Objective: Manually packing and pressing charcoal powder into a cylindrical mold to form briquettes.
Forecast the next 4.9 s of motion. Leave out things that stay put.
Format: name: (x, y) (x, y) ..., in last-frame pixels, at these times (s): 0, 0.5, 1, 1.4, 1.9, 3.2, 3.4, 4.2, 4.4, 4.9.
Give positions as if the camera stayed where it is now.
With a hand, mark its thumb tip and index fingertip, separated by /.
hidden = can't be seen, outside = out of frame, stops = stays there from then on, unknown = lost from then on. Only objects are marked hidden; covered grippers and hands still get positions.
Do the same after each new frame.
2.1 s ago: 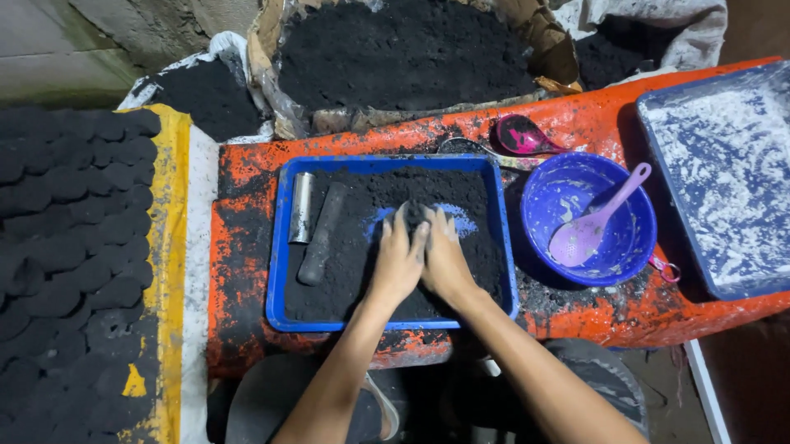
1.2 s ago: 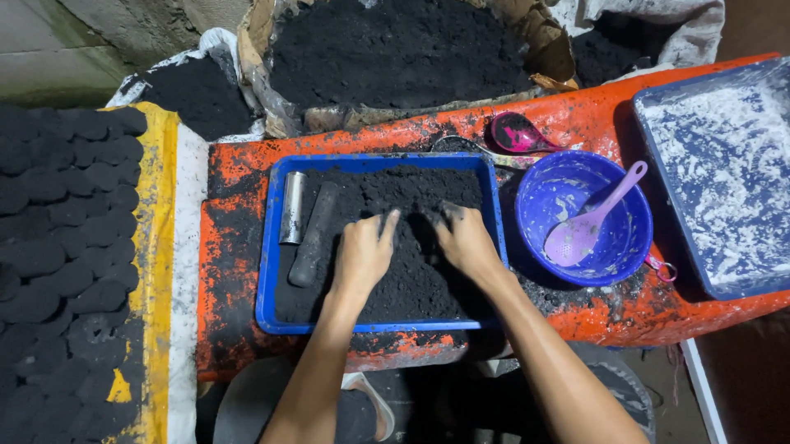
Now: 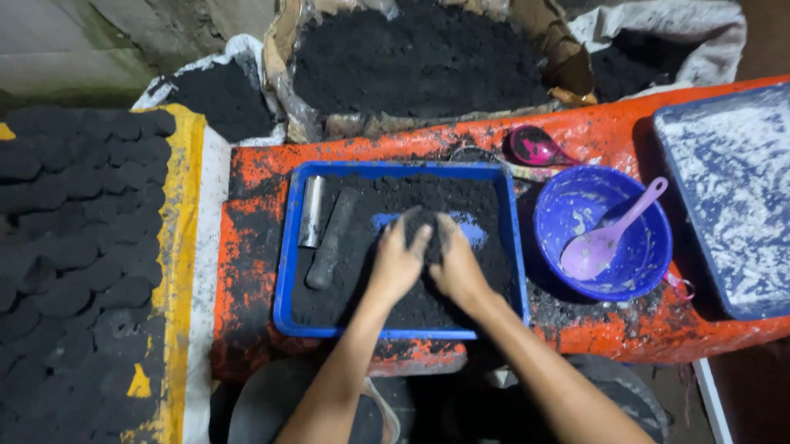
left hand: (424, 229)/(417, 211) (411, 219)/(400, 212) (415, 215)/(403, 211) (400, 212)/(394, 239) (442, 223)/(410, 203) (400, 215)/(393, 215) (405, 219)/(398, 230) (423, 223)/(408, 205) (407, 216)/(394, 212) (409, 228)/(403, 238)
right hand: (431, 262)/(436, 213) (427, 238)/(433, 197) (443, 231)/(437, 219) (452, 229)/(457, 244) (402, 270)/(404, 226) (445, 218)/(444, 196) (447, 215)/(453, 229) (422, 225)/(425, 199) (434, 225)/(423, 215) (461, 219)/(461, 224)

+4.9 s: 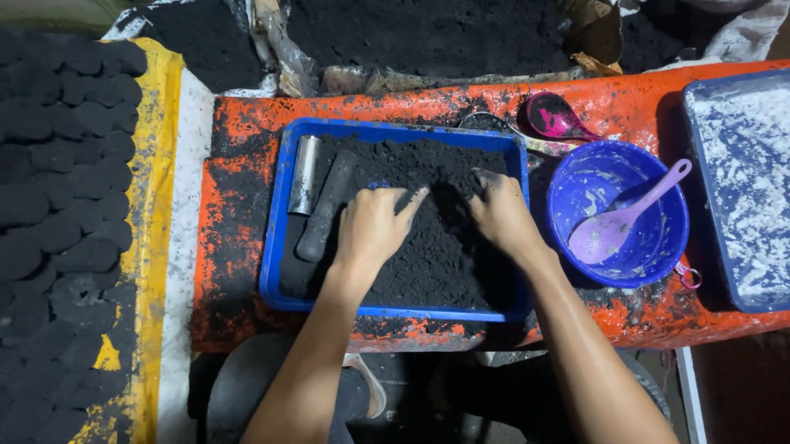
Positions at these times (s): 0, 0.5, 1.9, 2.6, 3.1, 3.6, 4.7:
left hand: (418, 201)/(410, 212) (447, 251)/(457, 228) (449, 204)/(410, 168) (413, 179)/(397, 160) (415, 185)/(408, 189) (445, 230)/(405, 187) (419, 224)/(408, 200)
right hand: (473, 195)/(472, 200) (479, 189)/(476, 196) (430, 217)/(446, 153) (467, 191)/(462, 165) (478, 185)/(475, 168) (462, 300)/(462, 195) (450, 228)/(455, 211)

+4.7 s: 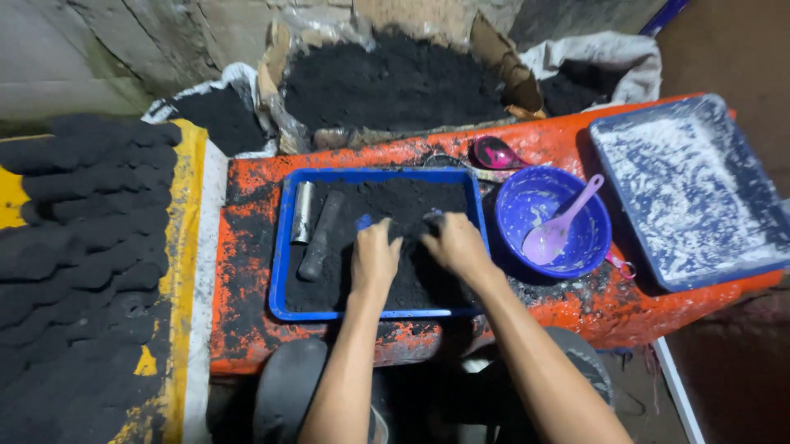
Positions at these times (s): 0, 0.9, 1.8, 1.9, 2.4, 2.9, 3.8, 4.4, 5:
left hand: (400, 241)/(389, 222) (430, 288)/(407, 229) (397, 226)/(401, 205) (407, 229)/(409, 212) (418, 247)/(420, 235) (406, 222)/(371, 220) (376, 219)/(376, 218) (395, 211)/(382, 208) (382, 192)/(366, 177)
right hand: (423, 238)/(426, 225) (425, 284)/(430, 246) (404, 231)/(413, 203) (402, 231)/(411, 211) (430, 202)/(430, 216) (434, 207)/(439, 214) (402, 219)/(399, 222) (393, 197)/(399, 189) (399, 241)/(394, 207)

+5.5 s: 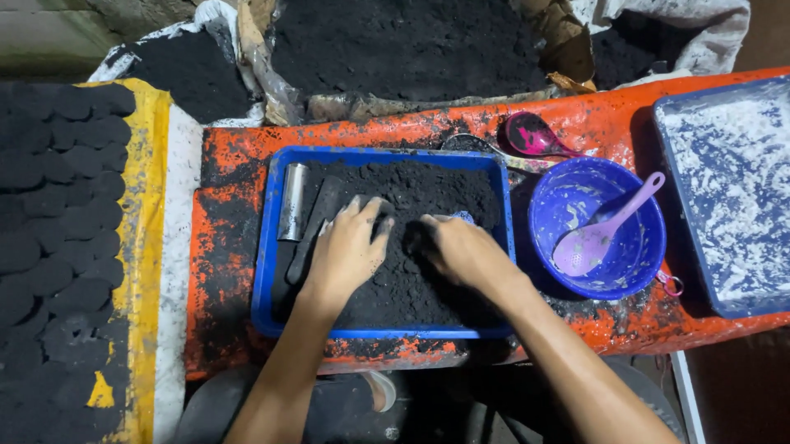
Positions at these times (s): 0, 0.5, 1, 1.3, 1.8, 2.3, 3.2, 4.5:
shiny metal cylindrical mold: (291, 202) (291, 202) (291, 202) (291, 202) (291, 202) (291, 202) (332, 201) (349, 207)
dark gray tamping pestle: (311, 231) (311, 231) (311, 231) (311, 231) (311, 231) (345, 207) (355, 238) (393, 270)
left hand: (389, 224)/(380, 201) (409, 251)/(404, 213) (401, 244)/(399, 215) (407, 255)/(401, 212) (396, 244)/(393, 220) (362, 229)/(353, 204) (335, 220)/(314, 182) (359, 200)/(341, 174)
right hand: (433, 254)/(422, 219) (426, 239)/(417, 204) (430, 245)/(418, 214) (443, 261)/(429, 217) (439, 239)/(429, 198) (429, 247)/(422, 206) (403, 249)/(374, 219) (401, 274)/(392, 232)

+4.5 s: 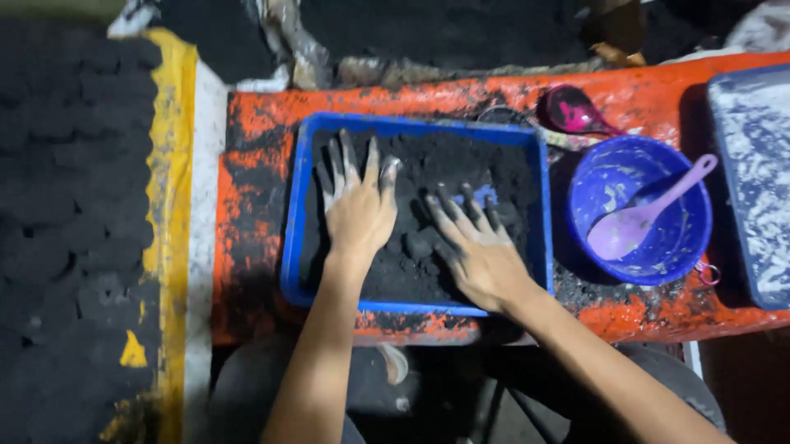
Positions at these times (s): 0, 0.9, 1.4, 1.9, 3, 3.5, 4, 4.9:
shiny metal cylindrical mold: (384, 174) (394, 174) (390, 172) (385, 171) (381, 168) (375, 169) (374, 162) (363, 154)
dark gray tamping pestle: (422, 242) (426, 251) (427, 269) (412, 155) (410, 260) (404, 139) (410, 195) (401, 167)
left hand: (396, 165)/(376, 137) (399, 170)/(382, 139) (400, 157)/(380, 145) (397, 154)/(370, 135) (384, 159)/(353, 127) (382, 146)/(353, 126) (377, 139)/(351, 131) (378, 160)/(345, 130)
right hand: (436, 246)/(427, 202) (444, 258)/(431, 224) (423, 233)/(425, 195) (413, 182)/(416, 125) (420, 246)/(409, 184) (404, 154)/(412, 98) (405, 131)/(425, 68) (407, 86)/(409, 49)

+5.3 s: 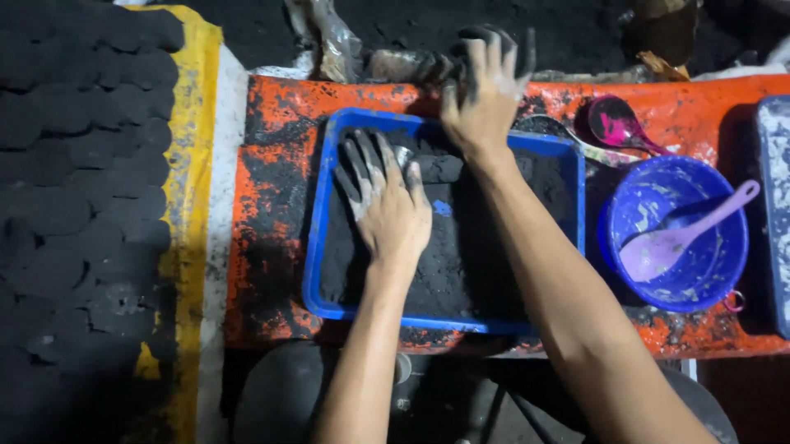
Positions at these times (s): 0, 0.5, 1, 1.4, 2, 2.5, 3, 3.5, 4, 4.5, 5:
shiny metal cylindrical mold: (399, 160) (405, 175) (395, 171) (354, 173) (351, 165) (348, 184) stops
dark gray tamping pestle: (444, 166) (456, 157) (445, 233) (375, 241) (377, 210) (366, 226) stops
left hand: (415, 167)/(380, 139) (417, 187)/(385, 146) (402, 212)/(374, 157) (363, 197)/(327, 151) (393, 223)/(375, 195) (483, 237)/(449, 200) (496, 227)/(466, 195) (511, 277)/(465, 230) (488, 225)/(474, 198) (478, 194)/(463, 218) (473, 223)/(457, 218)
right hand: (447, 87)/(459, 41) (447, 195)/(453, 157) (469, 276)/(440, 233) (398, 280)/(375, 280) (451, 220)/(449, 193) (485, 222)/(496, 175) (480, 254)/(483, 189) (470, 322)/(473, 233) (480, 250)/(480, 205) (514, 220)/(499, 199) (514, 222)/(522, 221)

